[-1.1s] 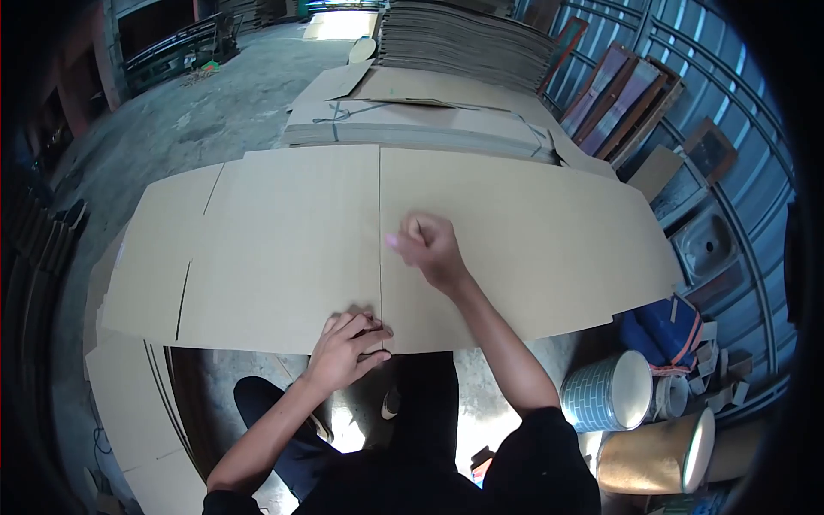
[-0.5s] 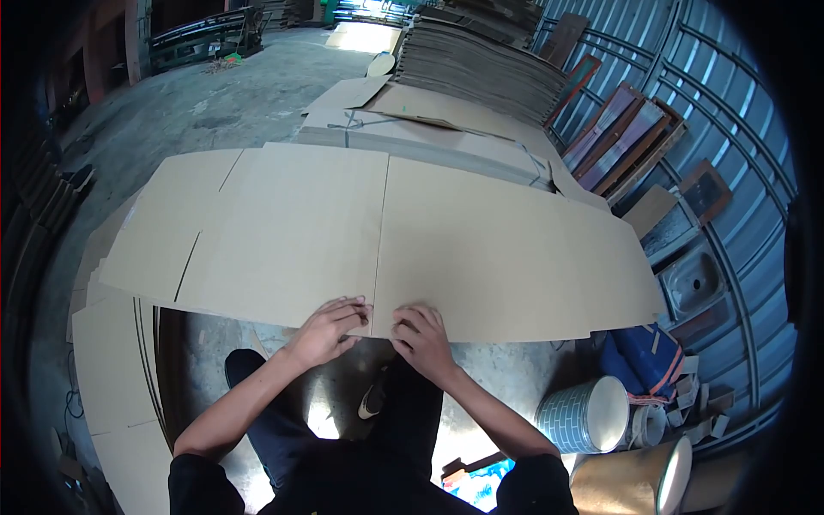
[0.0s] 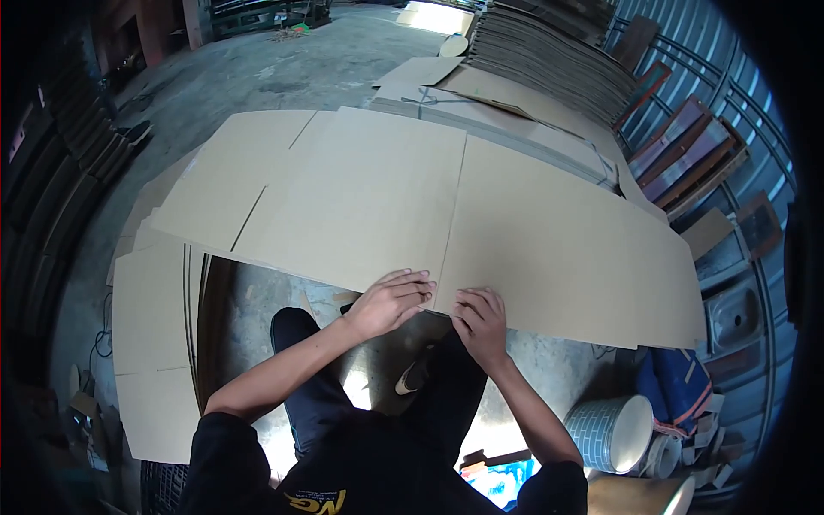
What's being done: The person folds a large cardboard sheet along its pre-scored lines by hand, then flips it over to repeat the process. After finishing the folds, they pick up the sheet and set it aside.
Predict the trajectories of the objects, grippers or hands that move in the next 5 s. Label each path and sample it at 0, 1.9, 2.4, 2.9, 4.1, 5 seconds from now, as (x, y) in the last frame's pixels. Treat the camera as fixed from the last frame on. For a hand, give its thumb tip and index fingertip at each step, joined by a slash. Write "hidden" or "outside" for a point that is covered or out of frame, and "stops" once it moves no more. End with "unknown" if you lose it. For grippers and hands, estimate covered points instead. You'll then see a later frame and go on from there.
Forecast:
large scored cardboard sheet: (457, 219) hidden (435, 92) (578, 116) (493, 87) (430, 184)

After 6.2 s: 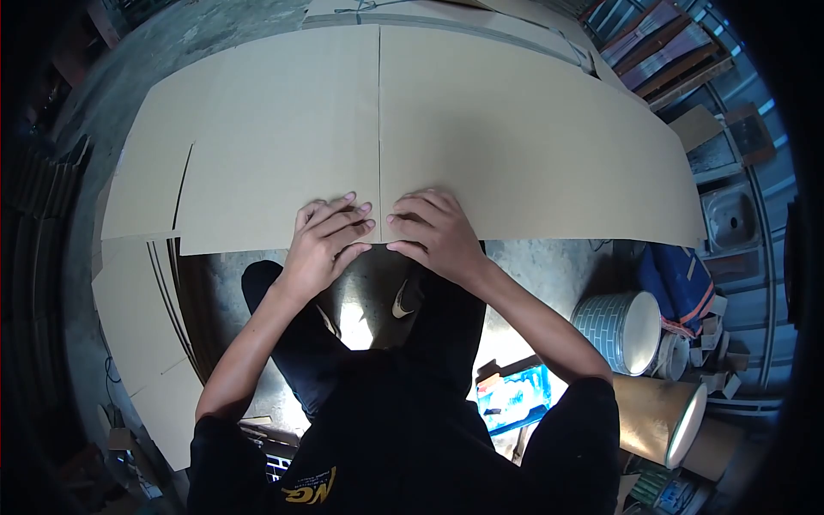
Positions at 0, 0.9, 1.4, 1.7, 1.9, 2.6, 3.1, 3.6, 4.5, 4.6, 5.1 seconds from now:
large scored cardboard sheet: (393, 135) (399, 133) (405, 132) (419, 127) (421, 122) (396, 141) (393, 136) (408, 127) (384, 138) stops
left hand: (366, 249)/(370, 225) (370, 247)/(370, 226) (357, 245)/(371, 225) (357, 243)/(371, 221) (355, 233)/(369, 209) (364, 278)/(367, 258) (368, 277)/(375, 245) (131, 232)/(116, 209) (89, 257)/(77, 243) (89, 256)/(77, 243) (84, 258)/(71, 250)
right hand: (395, 248)/(397, 224) (396, 248)/(398, 225) (397, 247)/(396, 224) (405, 236)/(399, 219) (407, 221)/(406, 210) (395, 265)/(394, 253) (391, 275)/(392, 250) (391, 275)/(393, 252) (385, 273)/(392, 247) stops

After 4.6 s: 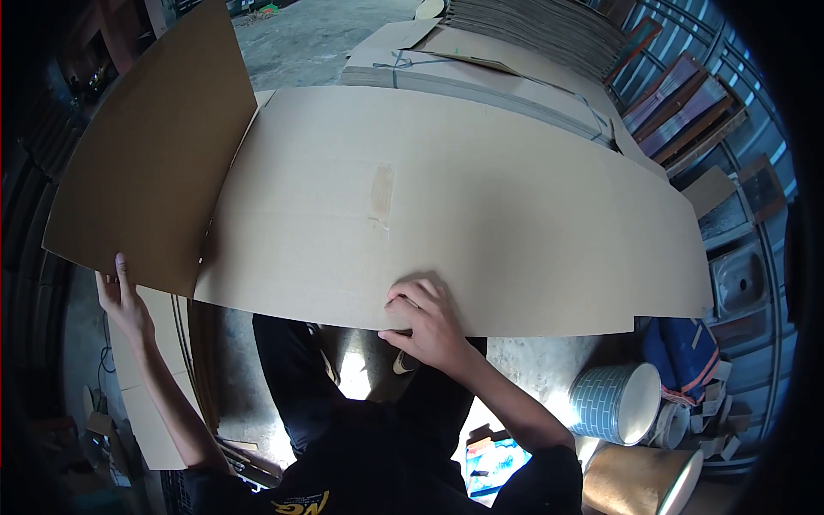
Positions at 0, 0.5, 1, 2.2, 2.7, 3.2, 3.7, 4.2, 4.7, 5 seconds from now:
large scored cardboard sheet: (399, 212) (399, 206) (397, 205) hidden (416, 189) (384, 110) outside outside outside hidden
left hand: (117, 259)/(107, 242) (112, 259)/(100, 246) (97, 275)/(88, 272) unknown

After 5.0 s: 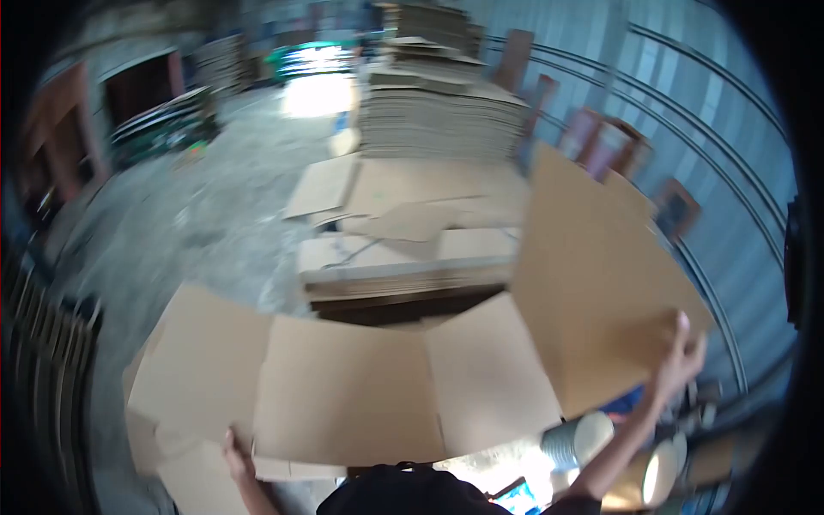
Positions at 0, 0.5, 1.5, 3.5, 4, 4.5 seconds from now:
large scored cardboard sheet: (399, 393) (455, 389) (444, 384) (436, 383) (454, 384) (431, 382)
left hand: (229, 432)/(233, 424) (248, 436)/(245, 427) (264, 426)/(265, 420) (275, 453)/(278, 448) (270, 479)/(273, 475) (271, 487)/(274, 480)
right hand: (685, 317)/(685, 313) (716, 283)/(720, 279) (698, 282)/(699, 277) unknown

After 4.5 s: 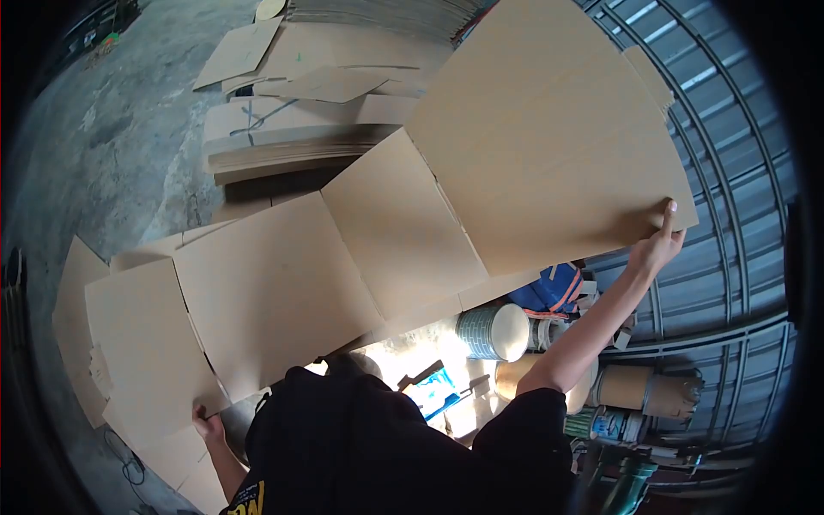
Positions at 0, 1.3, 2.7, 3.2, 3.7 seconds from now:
large scored cardboard sheet: (350, 257) (326, 268) (304, 270) (315, 277) (327, 267)
left hand: (196, 404)/(197, 394) (196, 409)/(198, 406) (185, 439)/(185, 434) (203, 470)/(200, 467) (170, 418)/(169, 409)
right hand: (672, 203)/(674, 199) (657, 200)/(659, 201) (336, 202)/(339, 167) (293, 225)/(294, 202) (335, 202)/(354, 174)

